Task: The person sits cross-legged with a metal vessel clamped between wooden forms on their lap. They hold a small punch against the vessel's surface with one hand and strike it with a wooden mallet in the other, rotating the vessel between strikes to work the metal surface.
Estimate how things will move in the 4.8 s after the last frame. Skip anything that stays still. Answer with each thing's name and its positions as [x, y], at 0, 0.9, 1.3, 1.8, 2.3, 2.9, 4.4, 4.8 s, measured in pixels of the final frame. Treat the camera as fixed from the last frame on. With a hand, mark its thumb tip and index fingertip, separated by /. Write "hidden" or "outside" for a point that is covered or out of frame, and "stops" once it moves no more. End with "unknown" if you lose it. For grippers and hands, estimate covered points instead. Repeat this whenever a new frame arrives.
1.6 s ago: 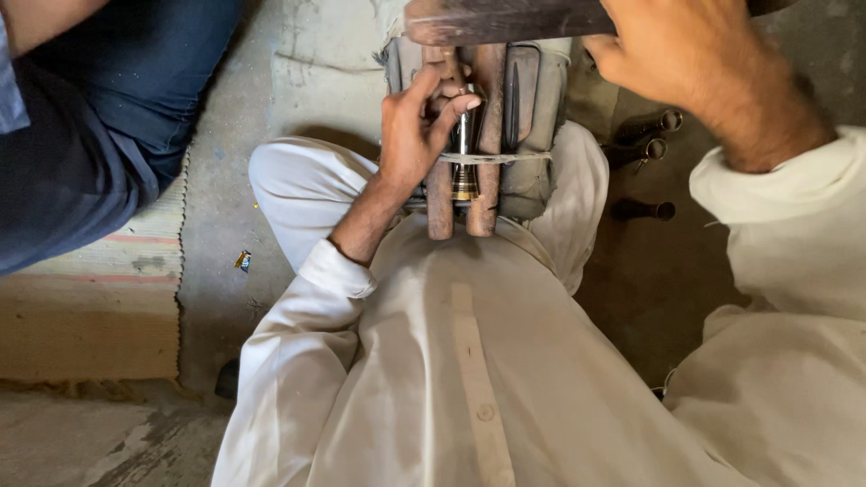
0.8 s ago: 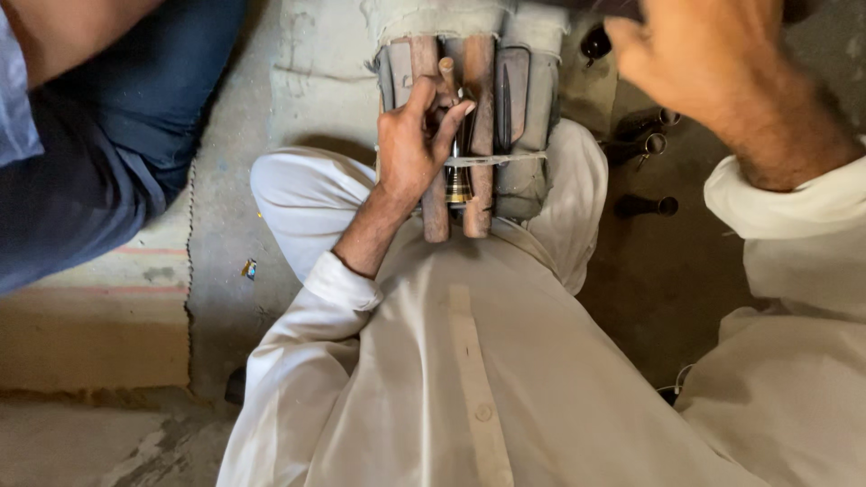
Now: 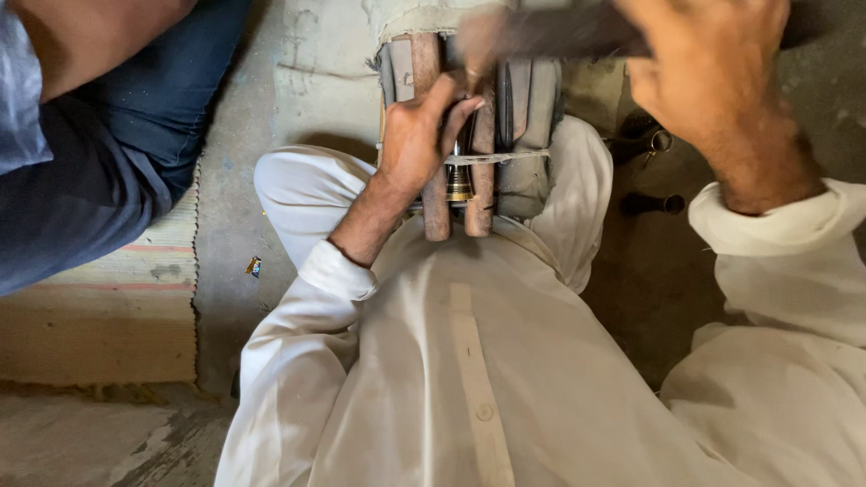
dark wooden mallet bar: [629, 27] [641, 77] [654, 75] [623, 143] [649, 63] [670, 84] hidden [670, 43]
small slender punch: [472, 78] [508, 72] [522, 80] [489, 55] [512, 76] [524, 87] [482, 71] [507, 87]
left hand: [476, 102]/[462, 83] [493, 102]/[493, 70] [499, 106]/[507, 76] [487, 96]/[476, 68] [500, 105]/[500, 72] [500, 110]/[511, 78] [490, 106]/[476, 77] [496, 115]/[495, 84]
right hand: [663, 55]/[661, 19] [632, 90]/[648, 58] [633, 108]/[660, 93] [611, 160]/[627, 136] [646, 85]/[654, 59] [654, 103]/[675, 84] [645, 46]/[658, 7] [662, 76]/[678, 29]

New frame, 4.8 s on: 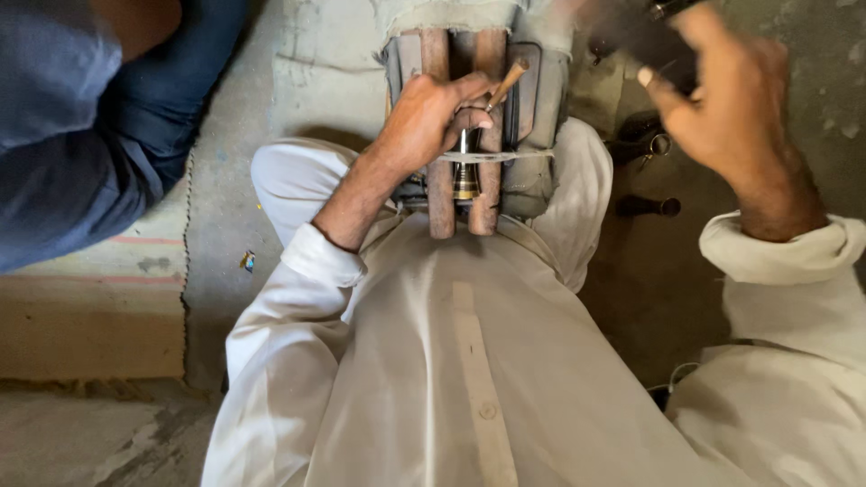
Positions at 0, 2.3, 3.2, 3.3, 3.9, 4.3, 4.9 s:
dark wooden mallet bar: [666, 49] [569, 32] [546, 156] [550, 149] [602, 82] [636, 73] [626, 90]
small slender punch: [505, 87] [388, 97] [391, 148] [384, 128] [440, 131] [479, 114] [414, 78]
white cord loop: [476, 157] [476, 157] [468, 177] stops
left hand: [494, 115]/[493, 83] [424, 115]/[408, 105] [408, 174]/[402, 156] [412, 154]/[403, 134] [466, 140]/[449, 110] [479, 142]/[469, 113] [449, 111]/[432, 85]
right hand: [658, 81]/[674, 35] [579, 59]/[587, 18] [523, 180]/[522, 161] [528, 174]/[525, 155] [567, 111]/[585, 73] [623, 95]/[618, 48] [618, 114]/[621, 81]

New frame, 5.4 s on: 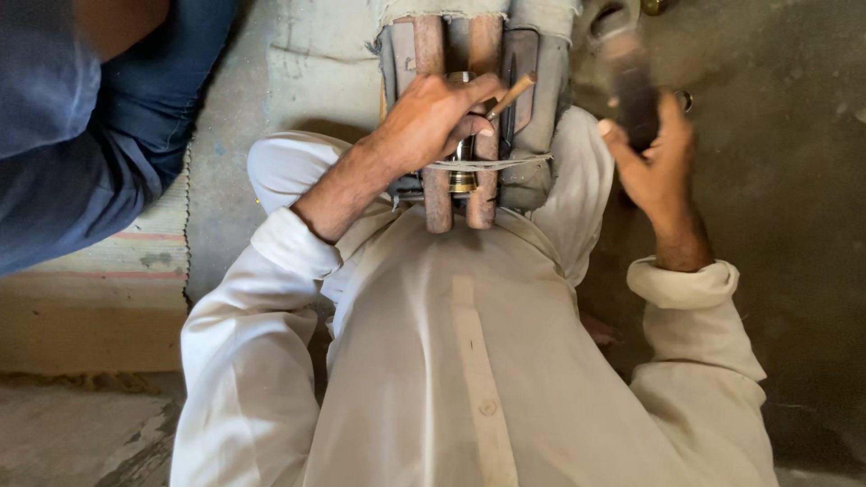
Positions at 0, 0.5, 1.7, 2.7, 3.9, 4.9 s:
dark wooden mallet bar: [636, 108] [643, 101] [608, 47] [633, 70] [680, 66] hidden
small slender punch: [509, 99] [504, 103] [433, 117] [481, 115] [472, 87] [447, 95]
left hand: [490, 124]/[499, 88] [486, 129]/[491, 98] [462, 128]/[441, 115] [481, 133]/[469, 111] [475, 119]/[467, 88] [475, 119]/[455, 92]
right hand: [602, 124]/[627, 105] [622, 121]/[647, 94] [624, 55]/[611, 28] [631, 87]/[633, 50] [632, 95]/[654, 73] unknown

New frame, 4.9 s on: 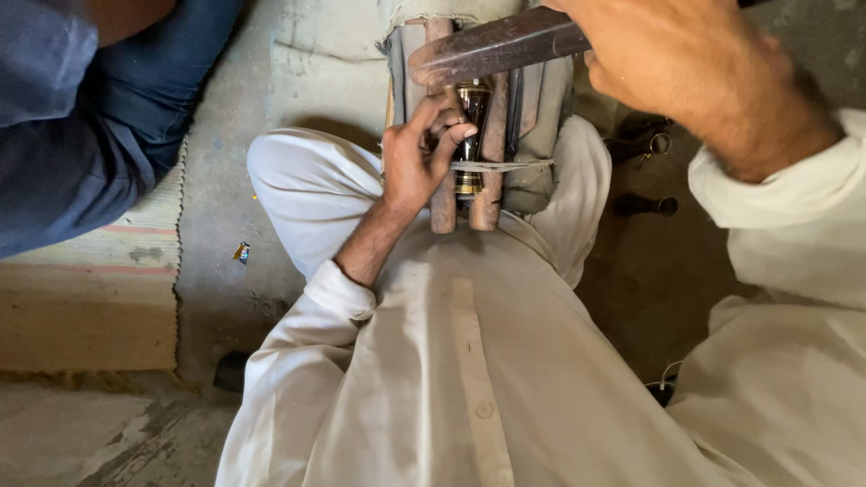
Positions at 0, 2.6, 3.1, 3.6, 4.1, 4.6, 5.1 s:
dark wooden mallet bar: hidden hidden [551, 28] [596, 68] [630, 98] [643, 113] [649, 81]
small slender punch: [444, 100] [412, 98] [443, 103] [470, 87] [481, 81] [497, 113] [494, 106]
left hand: [470, 126]/[452, 98] [448, 119]/[434, 100] [468, 121]/[450, 105] [476, 118]/[464, 83] [482, 115]/[481, 92] [464, 122]/[480, 112] [463, 126]/[478, 110]

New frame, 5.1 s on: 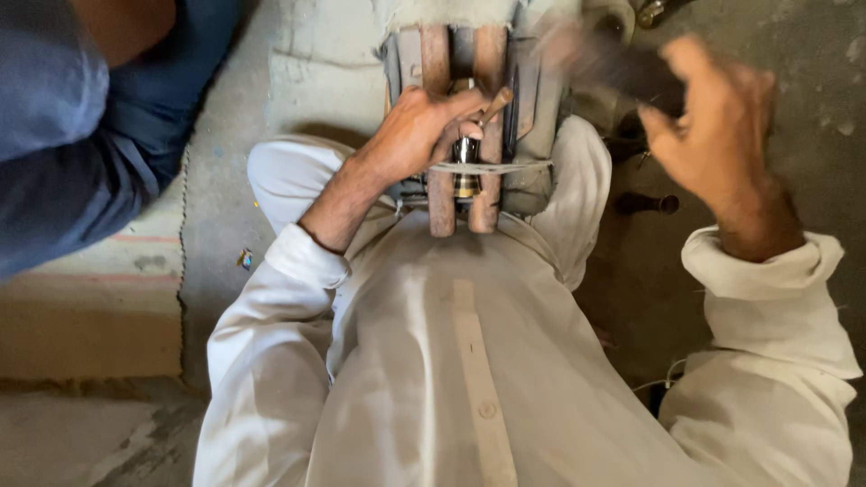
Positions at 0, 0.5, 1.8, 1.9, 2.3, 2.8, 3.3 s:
dark wooden mallet bar: [649, 77] [638, 66] [563, 168] [562, 166] [556, 168] stops
small slender punch: [494, 107] [472, 104] [478, 76] [471, 74] [364, 75] [434, 56] [454, 68]
shiny engraved metal vessel: [467, 143] [467, 143] [456, 142] [457, 137] [445, 141] stops
white cord loop: [474, 169] [474, 169] [463, 165] [463, 164] [452, 169] stops
left hand: [463, 127]/[478, 110] [452, 129]/[464, 101] [484, 124]/[457, 80] [482, 125]/[452, 74] [384, 94]/[378, 81] [445, 99]/[446, 74] [453, 97]/[443, 68]
right hand: [641, 102]/[657, 77] [645, 73]/[650, 37] [535, 152]/[537, 157] [534, 152]/[536, 156] [529, 153]/[530, 157] stops

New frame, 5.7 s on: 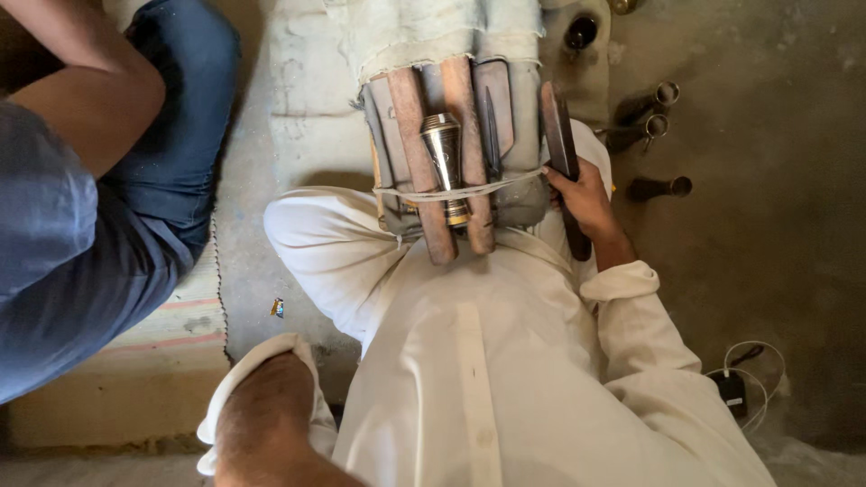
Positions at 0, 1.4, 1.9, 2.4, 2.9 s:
dark wooden mallet bar: [564, 168] [570, 169] [569, 167] [572, 167] [596, 136]
small slender punch: hidden [461, 97] [428, 73] [420, 68] [486, 83]
right hand: [543, 167]/[546, 170] [540, 162]/[545, 167] [541, 159]/[545, 165] [543, 160]/[545, 162] [573, 157]/[581, 136]

